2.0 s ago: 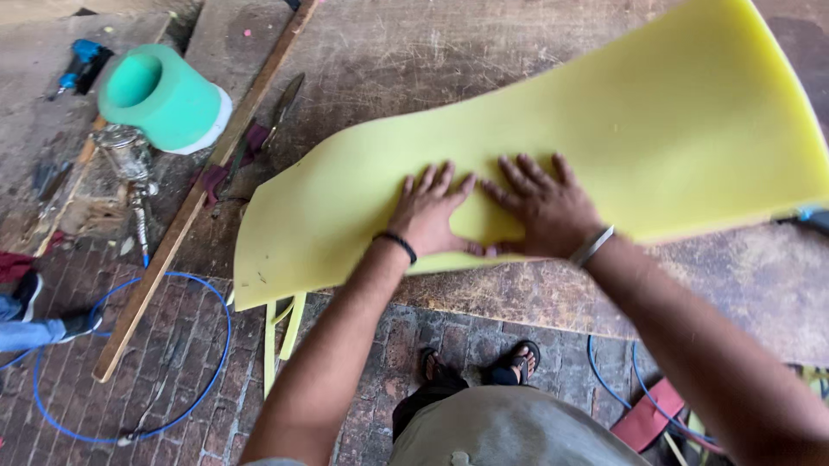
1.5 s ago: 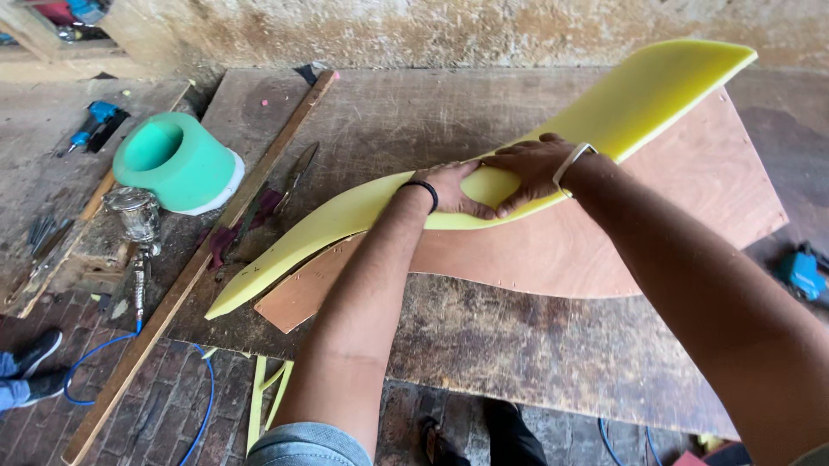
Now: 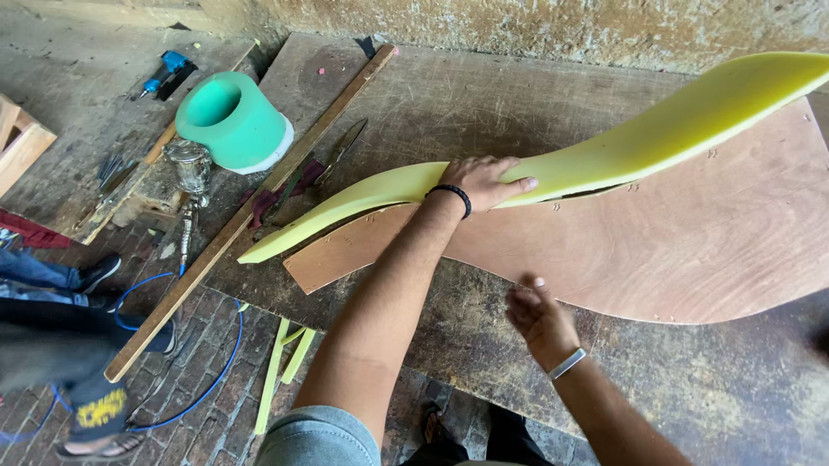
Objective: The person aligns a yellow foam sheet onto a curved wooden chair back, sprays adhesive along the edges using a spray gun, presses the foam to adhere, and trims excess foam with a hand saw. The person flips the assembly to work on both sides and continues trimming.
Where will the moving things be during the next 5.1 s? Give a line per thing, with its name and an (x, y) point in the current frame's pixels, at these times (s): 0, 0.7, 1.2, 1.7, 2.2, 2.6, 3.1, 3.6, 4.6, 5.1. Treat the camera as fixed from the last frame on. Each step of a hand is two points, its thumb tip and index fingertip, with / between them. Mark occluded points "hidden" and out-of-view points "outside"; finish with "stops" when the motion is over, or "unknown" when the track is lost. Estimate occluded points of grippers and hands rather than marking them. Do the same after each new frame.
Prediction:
curved wooden chair back with yellow foam sheet: (557, 220) (556, 253) (495, 232) (515, 237) stops
metal spray gun with cup: (190, 181) (190, 181) (190, 181) (190, 181) (190, 181) (208, 175) (183, 190) (258, 267) (598, 269) (729, 235)
blue air hose: (136, 291) (136, 291) (136, 291) (136, 291) (136, 291) (116, 314) (110, 264) (90, 380) (324, 391) (405, 405)
left hand: (534, 184)/(513, 157) (518, 204)/(498, 220) (332, 214)/(317, 221) (221, 264)/(226, 270) (207, 258)/(210, 258) (235, 230)/(220, 217) (186, 253)/(194, 254) (265, 361)/(259, 312) (400, 430)/(396, 414) (505, 422)/(490, 402)
right hand: (535, 282)/(522, 287) (502, 317)/(485, 313) (391, 300)/(382, 305) (242, 281)/(242, 277) (185, 261)/(209, 241) (201, 260)/(216, 250) (188, 285)/(211, 274) (254, 295)/(288, 260) (548, 306)/(566, 282) (660, 287)/(674, 256)

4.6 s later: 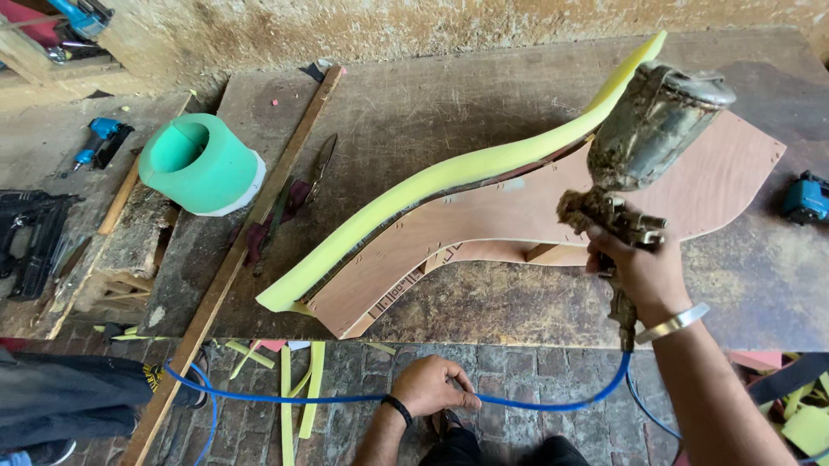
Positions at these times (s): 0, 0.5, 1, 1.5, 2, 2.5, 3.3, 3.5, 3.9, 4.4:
metal spray gun with cup: (635, 175) (714, 127) (779, 87) (812, 70) (572, 146) (424, 220) (490, 205) (487, 183) (491, 163) (499, 157)
blue air hose: (389, 399) (478, 381) (533, 358) (512, 367) (402, 458) outside (284, 438) (295, 445) (309, 445) (324, 439)
left hand: (478, 408)/(466, 397) (570, 364)/(548, 354) (631, 340)/(606, 331) (590, 353)/(573, 348) (490, 410)/(466, 392) (395, 443)/(381, 419) (400, 421)/(386, 399) (410, 416)/(393, 395) (416, 398)/(399, 382) (424, 383)/(406, 371)
right hand: (590, 231)/(595, 209) (668, 192)/(666, 167) (729, 152)/(736, 123) (740, 139)/(739, 117) (549, 209)/(537, 185) (435, 274)/(435, 264) (488, 249)/(487, 225) (490, 233)/(489, 210) (495, 213)/(492, 199) (500, 208)/(496, 190)

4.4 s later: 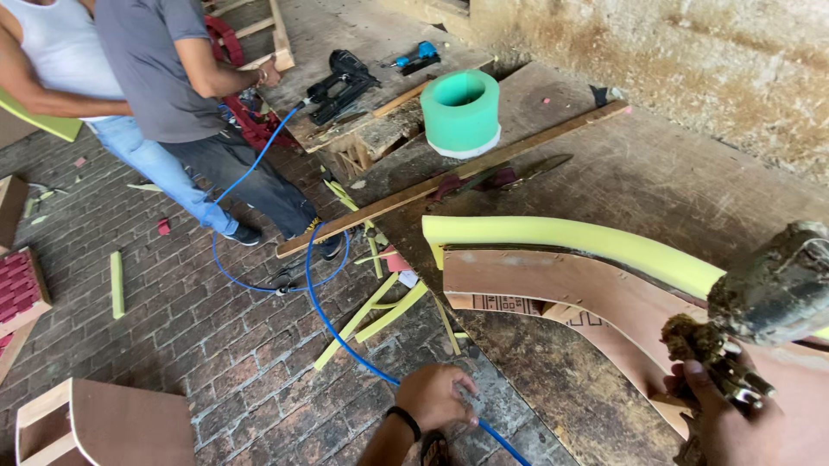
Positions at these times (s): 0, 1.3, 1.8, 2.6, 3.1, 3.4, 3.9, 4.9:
metal spray gun with cup: (745, 324) (722, 398) (627, 360) outside outside outside outside outside
blue air hose: (382, 375) (380, 318) (346, 323) (432, 375) (499, 430) (531, 428) (589, 446) outside
left hand: (477, 422)/(472, 397) (433, 392)/(445, 368) (405, 394)/(416, 370) (490, 456)/(497, 427) outside outside outside outside
right hand: (692, 366)/(704, 347) (605, 411)/(617, 408) (541, 387)/(560, 375) outside outside outside outside outside

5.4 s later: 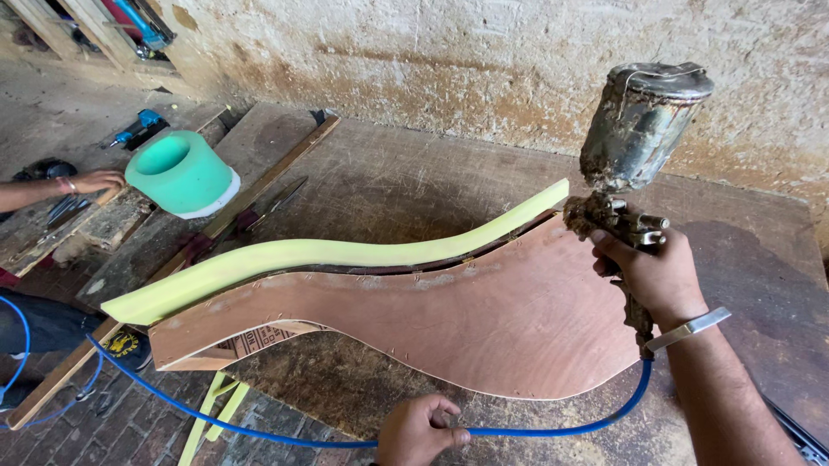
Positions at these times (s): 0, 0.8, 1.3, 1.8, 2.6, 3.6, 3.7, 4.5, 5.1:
metal spray gun with cup: (628, 175) (476, 201) (377, 189) (266, 197) (220, 220) (659, 221) (689, 215) (685, 184) (482, 250)
blue air hose: (356, 445) outside outside outside outside (352, 429) (373, 426) (373, 436) outside
left hand: (468, 438)/(455, 416) (378, 456)/(370, 430) (299, 442)/(296, 418) (241, 445)/(238, 426) (233, 459)/(229, 438) (458, 437)/(447, 410) (474, 434)/(463, 411) (475, 431)/(461, 409) outside/(350, 442)
right hand: (598, 237)/(606, 227) (462, 261)/(463, 252) (369, 248)/(378, 252) (266, 250)/(277, 253) (228, 279)/(236, 273) (610, 278)/(623, 257) (635, 274)/(653, 250) (633, 244)/(653, 219) (458, 313)/(465, 281)

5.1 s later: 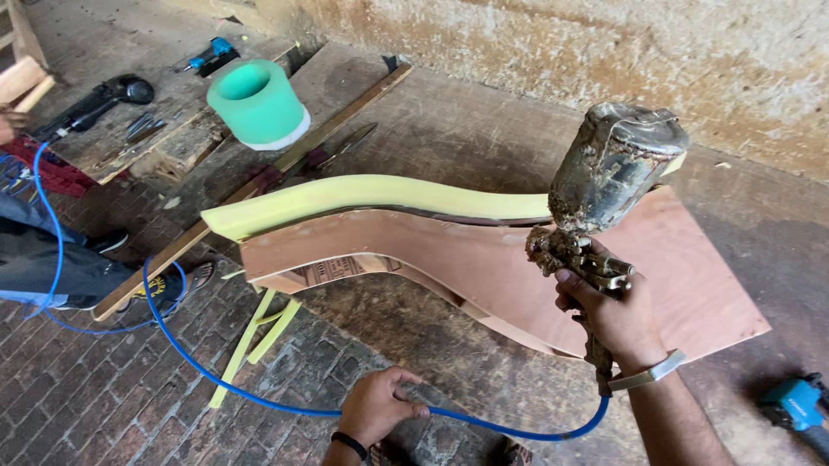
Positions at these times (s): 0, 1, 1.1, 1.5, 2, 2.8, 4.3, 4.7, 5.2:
curved wooden chair back with yellow foam sheet: (492, 252) (492, 252) (492, 252) (492, 252) (492, 252) (492, 252) (449, 249) (470, 263) (484, 261)
metal spray gun with cup: (596, 214) (273, 176) (242, 164) (151, 158) (223, 158) (212, 162) (209, 151) stops
blue air hose: (330, 413) (102, 352) (95, 325) (37, 299) (90, 252) (75, 248) (131, 265) stops
left hand: (428, 413)/(418, 382) (233, 373)/(235, 350) (220, 351)/(223, 330) (211, 261)/(201, 234) (232, 219)/(238, 212) (243, 208)/(239, 213) (222, 214)/(268, 220) (248, 295)/(261, 296) (430, 311)/(433, 304)
right hand: (560, 274)/(567, 244) (305, 237)/(315, 219) (271, 234)/(283, 212) (182, 219)/(212, 199) (211, 274)/(225, 274) (224, 288)/(234, 292) (362, 331)/(366, 324) (422, 304)/(426, 298) (679, 263)/(727, 258)

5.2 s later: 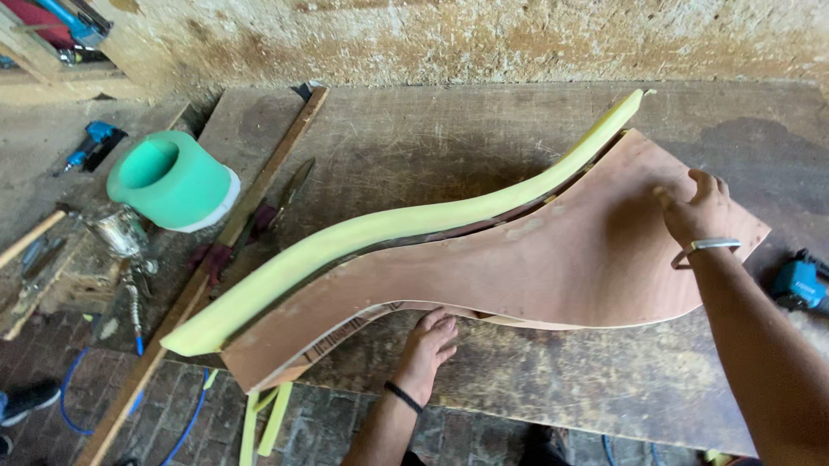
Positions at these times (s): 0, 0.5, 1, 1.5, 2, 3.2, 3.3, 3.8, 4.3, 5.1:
curved wooden chair back with yellow foam sheet: (486, 252) (511, 237) (657, 253) (577, 250) (480, 252) (422, 265) (411, 257) (348, 237) (269, 283) (269, 283)
metal spray gun with cup: (124, 249) (124, 249) (124, 249) (124, 249) (124, 249) (124, 249) (124, 249) (124, 249) (139, 239) (38, 298)
blue air hose: (78, 430) (78, 430) (78, 430) (78, 430) (78, 430) (78, 430) (78, 430) (78, 430) (61, 425) outside
left hand: (446, 324)/(444, 315) (469, 274)/(464, 269) (523, 198)/(527, 183) (553, 426)/(552, 404) (394, 420)/(379, 413) (282, 278)/(297, 291) (276, 271)/(292, 280) (251, 304)/(249, 304) (189, 285)/(168, 279) (77, 380)/(78, 373)
right hand: (657, 186)/(696, 167) (701, 197)/(702, 197) (728, 433)/(777, 434) (709, 382)/(681, 342) (484, 454)/(469, 409) (382, 250)/(404, 214) (364, 235)/(389, 202) (291, 277)/(313, 221) (167, 365)/(175, 344) (104, 396)/(129, 340)

